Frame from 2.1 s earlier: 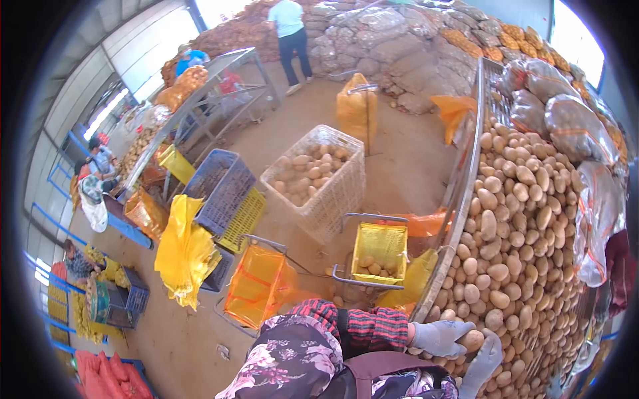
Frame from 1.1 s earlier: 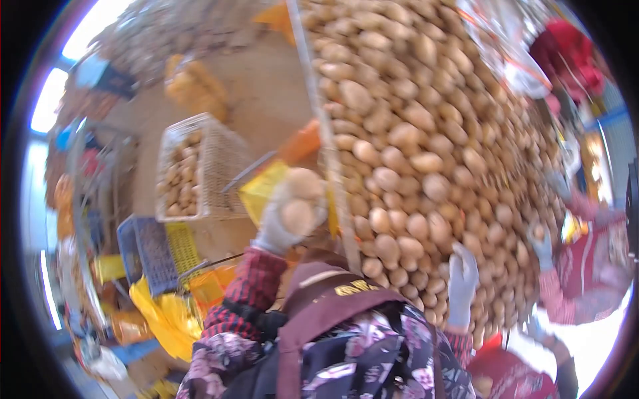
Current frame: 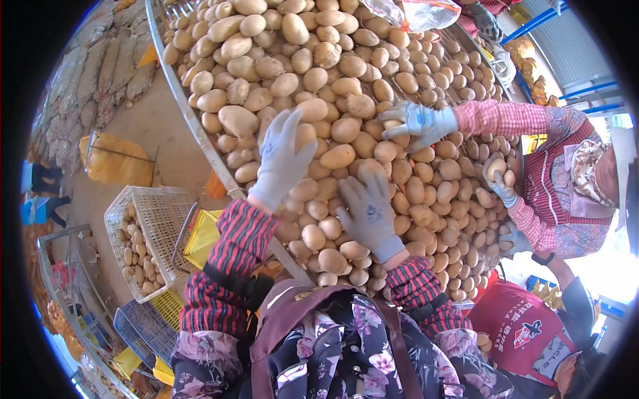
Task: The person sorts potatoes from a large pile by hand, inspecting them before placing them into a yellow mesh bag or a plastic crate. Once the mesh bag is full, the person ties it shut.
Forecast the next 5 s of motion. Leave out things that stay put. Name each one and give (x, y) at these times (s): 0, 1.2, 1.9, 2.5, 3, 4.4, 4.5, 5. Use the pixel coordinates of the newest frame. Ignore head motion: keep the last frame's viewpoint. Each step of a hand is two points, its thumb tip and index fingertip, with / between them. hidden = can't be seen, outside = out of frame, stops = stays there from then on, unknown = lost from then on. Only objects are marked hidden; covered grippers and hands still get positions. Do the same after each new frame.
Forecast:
smooth oval potato: (305, 136) (325, 192) (327, 168) (274, 160) (221, 259) hidden hidden hidden
rough round potato: hidden (376, 147) (337, 138) (268, 128) (208, 230) hidden hidden hidden
golden oval potato: hidden hidden (411, 90) (295, 129) (231, 227) hidden hidden hidden
round tan potato: hidden hidden hidden (347, 84) (337, 204) (153, 284) (133, 288) hidden
left hand: (310, 141)/(300, 112) (315, 162)/(345, 155) (310, 124)/(351, 127) (243, 129)/(281, 114) (188, 238)/(212, 215) (148, 287)/(152, 276) (135, 295)/(137, 284) (309, 212)/(303, 187)
right hand: (346, 205)/(342, 185) (371, 149)/(367, 142) (405, 93)/(411, 84) (343, 94)/(347, 72) (336, 198)/(329, 179) (366, 235)/(360, 226) (359, 238)/(354, 227) (397, 203)/(403, 197)

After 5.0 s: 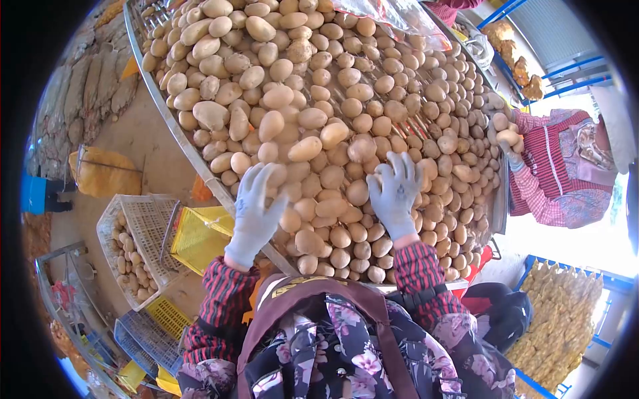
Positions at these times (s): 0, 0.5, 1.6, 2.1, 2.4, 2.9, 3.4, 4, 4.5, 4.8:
small yellowish potato: hidden (342, 139) (258, 156) (234, 175) (236, 183) (238, 183) (240, 184) (214, 263) (203, 266) hidden
pinkish oblong potato: hidden hidden (233, 49) (254, 114) (253, 150) (257, 154) (258, 154) (202, 225) (209, 251) hidden
large round potato: hidden hidden hidden hidden hidden hidden (326, 78) (257, 209) hidden hidden
left hand: (278, 191)/(269, 167) (336, 152)/(341, 127) (267, 151)/(269, 147) (221, 144)/(247, 125) (230, 152)/(260, 146) (232, 151)/(263, 149) (232, 153)/(263, 151) (183, 235)/(208, 208) (219, 264)/(205, 250) (289, 248)/(281, 229)
right hand: (370, 179)/(376, 172) (386, 160)/(387, 143) (233, 59)/(230, 41) (249, 113)/(259, 91) (259, 42)/(262, 25) (332, 77)/(333, 67) (340, 57)/(323, 58) (263, 182)/(248, 178) (309, 238)/(300, 242) (332, 262)/(339, 249)

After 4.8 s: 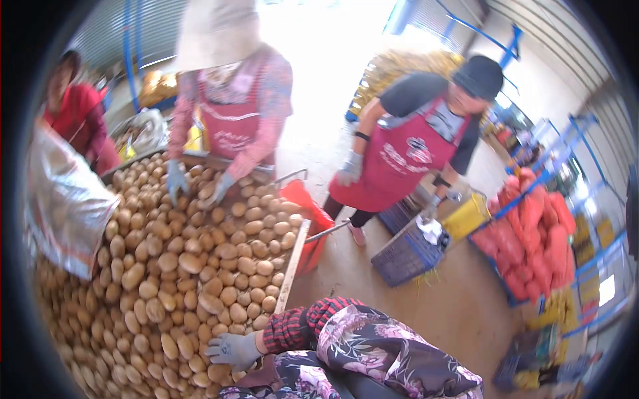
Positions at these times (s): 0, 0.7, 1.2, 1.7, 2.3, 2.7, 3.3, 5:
pale oval potato: hidden hidden (139, 377) (133, 386) (137, 396) outside outside hidden
smooth tan potato: hidden hidden (126, 360) (128, 362) (125, 341) (146, 349) (191, 391) (158, 397)
left hand: (216, 391)/(202, 390) (172, 355)/(157, 343) (144, 378)/(127, 377) (124, 389)/(124, 377) (122, 397)/(124, 384) outside outside (133, 398)/(126, 379)
right hand: (221, 369)/(210, 359) (190, 338)/(171, 322) (120, 302)/(114, 294) (122, 361)/(110, 361) (105, 330)/(112, 353) (129, 346)/(139, 370) (174, 397)/outside (105, 325)/(108, 331)

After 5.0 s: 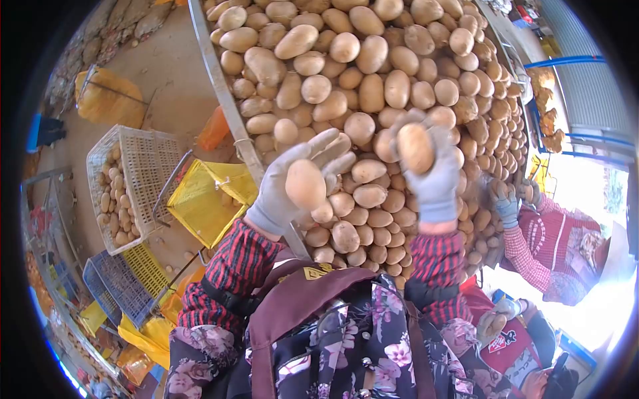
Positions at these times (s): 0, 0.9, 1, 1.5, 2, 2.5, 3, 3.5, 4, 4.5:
smooth tan potato: (306, 184) (286, 226) (282, 224) (202, 243) (218, 229) (194, 268) (204, 287) hidden hidden hidden
small oval potato: (415, 148) (311, 197) (299, 192) (190, 217) (209, 199) (172, 247) (178, 270) hidden hidden hidden
round pinkish potato: hidden (393, 184) (369, 188) (218, 217) (242, 201) (201, 242) (198, 262) (227, 247) (179, 299) (184, 324)
oblong tan potato: hidden hidden hidden (401, 85) (420, 138) (260, 213) hidden hidden hidden hidden
left hand: (301, 144)/(335, 133) (281, 175)/(328, 178) (265, 175)/(315, 169) (233, 224)/(224, 203) (219, 199)/(234, 178) (195, 248)/(187, 226) (170, 285)/(177, 250) (189, 236)/(214, 217) (162, 301)/(168, 284) (179, 325)/(176, 318)
right hand: (435, 132)/(415, 120) (410, 169)/(386, 155) (383, 173)/(357, 164) (394, 95)/(412, 74) (440, 153)/(424, 113) (256, 182)/(241, 193) (202, 279)/(184, 239) (224, 255)/(213, 218) (227, 273)/(213, 256) (278, 249)/(274, 233)

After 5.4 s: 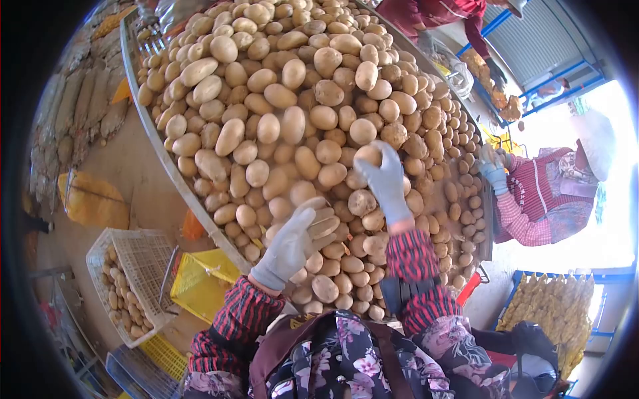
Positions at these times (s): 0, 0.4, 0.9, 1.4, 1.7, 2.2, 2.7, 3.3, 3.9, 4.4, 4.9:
small round potato: (367, 157) (338, 253) (333, 304) (336, 317) (352, 303) (351, 341) (339, 344) (334, 344) (328, 346) (325, 345) (208, 304)
blemished oval potato: hidden (414, 166) (419, 206) (410, 257) (409, 279) (378, 321) (359, 323) (355, 321) (348, 323) (351, 323) (216, 297)
left hand: (305, 207)/(324, 203) (325, 232)/(344, 239) (341, 291)/(352, 286) (343, 322)/(346, 311) (357, 285)/(367, 287) (368, 316)/(381, 302) (359, 324)/(361, 305) (350, 322)/(357, 303) (342, 325)/(350, 304) (339, 326)/(347, 299) (217, 309)/(207, 301)
right hand: (359, 159)/(371, 145) (387, 173)/(398, 161) (444, 199)/(417, 184) (430, 252)/(418, 242) (434, 277)/(419, 257) (397, 315)/(390, 301) (379, 325)/(375, 307) (381, 323)/(374, 306) (369, 326)/(367, 308) (374, 318)/(365, 305) (404, 281)/(402, 271)

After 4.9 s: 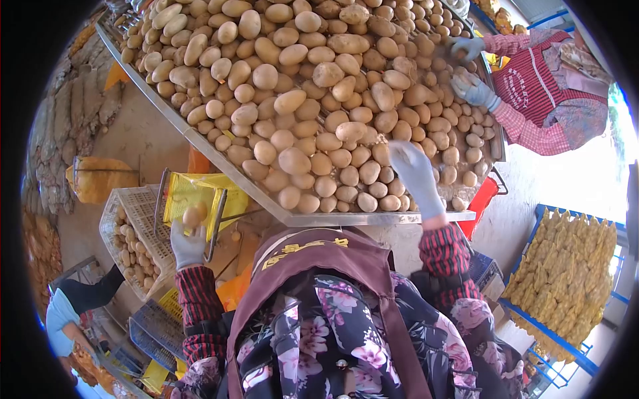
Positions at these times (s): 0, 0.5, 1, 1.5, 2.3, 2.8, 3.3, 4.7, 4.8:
pinkish oval potato: hidden hidden (348, 119) (350, 146) (331, 134) (305, 138) (307, 134) (270, 126) (264, 142)
tan oval potato: hidden hidden hidden (414, 97) (360, 86) (314, 108) (312, 100) (267, 97) (258, 111)
long rough potato: (349, 43) (349, 43) (349, 43) (349, 43) (349, 43) (346, 50) (386, 75) (297, 95) (289, 106)
round golden potato: hidden hidden hidden hidden hidden hidden hidden (351, 16) (367, 36)
left hand: (199, 220)/(191, 215) (311, 179)/(297, 146) (348, 131)/(351, 106) (340, 118)/(357, 127) (321, 104)/(340, 99) (294, 101)/(319, 99) (290, 100)/(317, 87) (249, 100)/(276, 79) (245, 113)/(263, 99)
right hand: (391, 156)/(389, 147) (371, 169)/(372, 157) (385, 133)/(397, 116) (410, 98)/(415, 83) (378, 84)/(362, 91) (336, 62)/(347, 47) (396, 56)/(370, 56) (349, 20)/(351, 9) (379, 29)/(364, 25)

